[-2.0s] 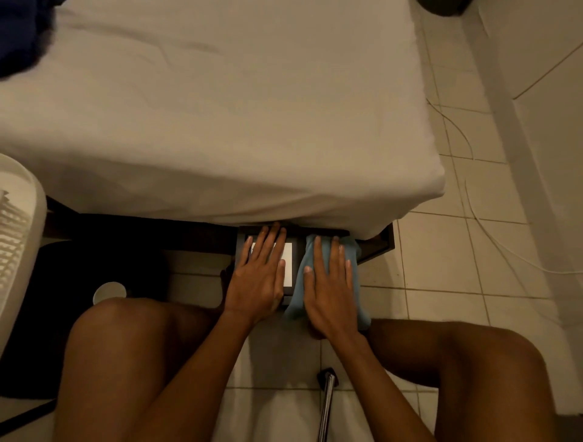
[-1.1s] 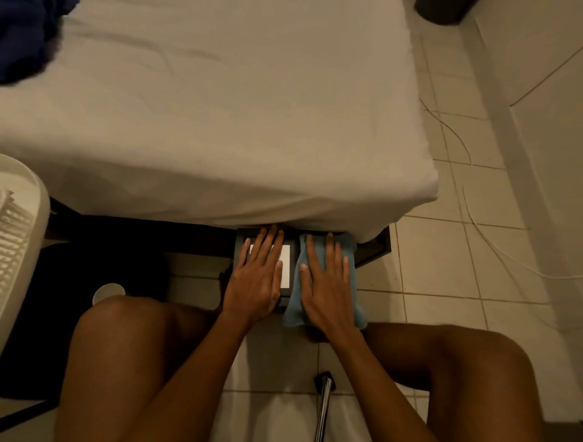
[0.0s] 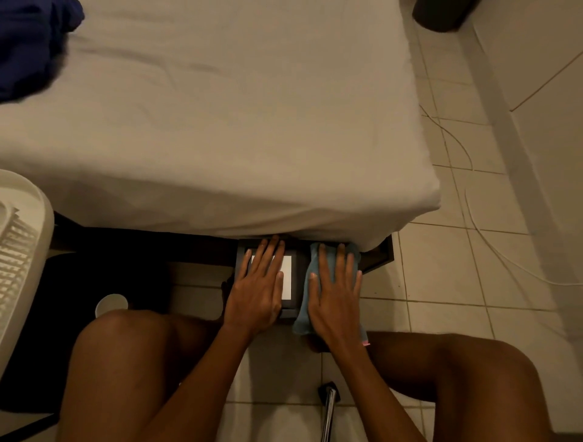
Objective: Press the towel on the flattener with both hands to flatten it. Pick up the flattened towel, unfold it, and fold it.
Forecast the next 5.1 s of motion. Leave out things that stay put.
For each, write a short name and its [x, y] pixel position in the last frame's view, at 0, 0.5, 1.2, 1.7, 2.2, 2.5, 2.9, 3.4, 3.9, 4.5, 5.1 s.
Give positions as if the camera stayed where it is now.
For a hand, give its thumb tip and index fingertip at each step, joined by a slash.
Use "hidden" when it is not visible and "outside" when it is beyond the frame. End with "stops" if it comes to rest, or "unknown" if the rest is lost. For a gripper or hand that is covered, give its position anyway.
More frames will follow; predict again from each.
blue microfiber towel: [332, 290] [330, 294] [332, 293] [326, 295] [329, 297] [333, 300] [367, 304] [492, 268] [451, 296] outside outside
left hand: [279, 273]/[278, 242] [279, 272]/[278, 243] [279, 274]/[279, 244] [280, 272]/[278, 245] [313, 264]/[302, 259] [311, 264]/[308, 265] [323, 253]/[317, 253] outside unknown
right hand: [314, 276]/[328, 248] [308, 284]/[320, 256] [311, 282]/[322, 255] [355, 264]/[357, 244] [353, 270]/[353, 270] [368, 272]/[371, 274] [427, 268]/[429, 261] outside unknown

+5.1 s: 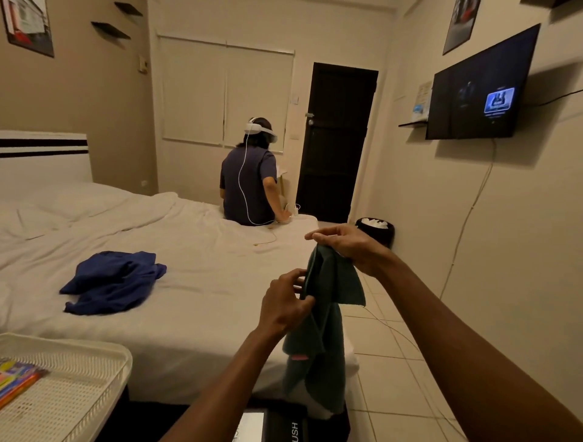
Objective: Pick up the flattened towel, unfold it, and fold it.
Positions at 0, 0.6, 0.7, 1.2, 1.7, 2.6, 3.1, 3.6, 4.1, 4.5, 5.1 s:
blue microfiber towel: [322, 319] [300, 316] [297, 300] [288, 306] [281, 317] [299, 316] [311, 297] [306, 301] [297, 299] [302, 304] [313, 313]
left hand: [316, 293]/[310, 272] [263, 228]/[266, 225] [276, 214]/[277, 212] [308, 211]/[301, 212] [309, 238]/[303, 240] [287, 296]/[280, 300] [248, 292]/[246, 303] [236, 248]/[234, 237] [231, 230]/[230, 221] [237, 220]/[230, 218] [314, 237]/[309, 235]
right hand: [314, 235]/[305, 237] [369, 245]/[360, 259] [368, 252]/[359, 266] [319, 239]/[316, 238] [319, 226]/[311, 228] [336, 205]/[330, 205] [389, 193]/[387, 194] [404, 226]/[392, 226] [407, 235]/[398, 235] [389, 236]/[387, 235] [331, 235]/[331, 235]

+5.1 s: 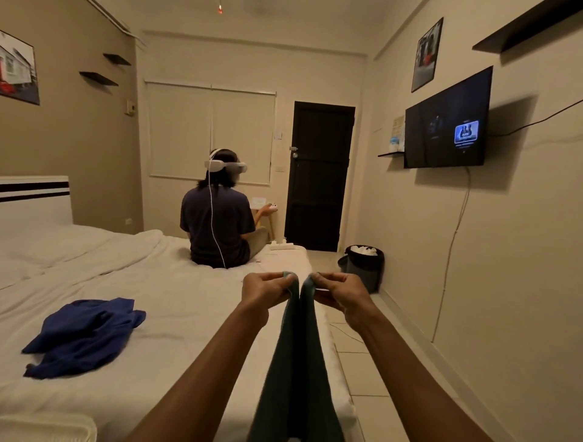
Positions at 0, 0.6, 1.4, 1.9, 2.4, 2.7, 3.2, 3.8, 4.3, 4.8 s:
blue microfiber towel: [297, 369] [282, 373] [287, 383] [284, 360] [286, 367] [267, 358] [256, 365] [257, 393] [259, 400] outside
left hand: [294, 282]/[289, 279] [294, 293]/[299, 286] [264, 289]/[290, 285] [260, 333]/[263, 326] [256, 294]/[258, 289] [252, 283]/[254, 278] [230, 265]/[233, 266] [228, 320]/[228, 319] [234, 332]/[236, 330] outside
right hand: [312, 279]/[312, 279] [305, 284]/[300, 284] [298, 291]/[293, 286] [303, 276]/[298, 272] [340, 292]/[331, 290] [335, 302]/[326, 299] [325, 275]/[315, 274] [313, 318]/[305, 320] [316, 332]/[307, 331] outside

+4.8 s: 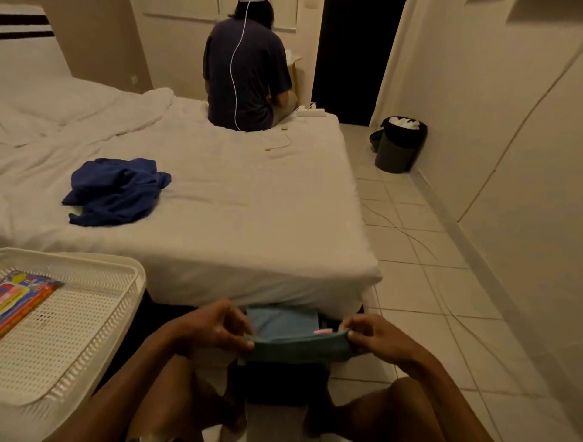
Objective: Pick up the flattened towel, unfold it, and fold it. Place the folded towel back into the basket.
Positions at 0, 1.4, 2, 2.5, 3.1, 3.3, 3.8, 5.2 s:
blue microfiber towel: [291, 337] [281, 349] [283, 349] [281, 343] [282, 297] [264, 265] [42, 267] [34, 338]
left hand: [253, 345]/[255, 343] [250, 320]/[250, 317] [258, 322]/[250, 316] [260, 317]/[265, 309] [257, 274]/[267, 267] [229, 231]/[238, 224] outside outside
right hand: [349, 334]/[340, 339] [312, 312]/[310, 310] [305, 318]/[307, 311] [297, 323]/[289, 300] [319, 287]/[316, 284] [304, 250]/[302, 248] [88, 227]/[94, 228] [49, 346]/[50, 343]

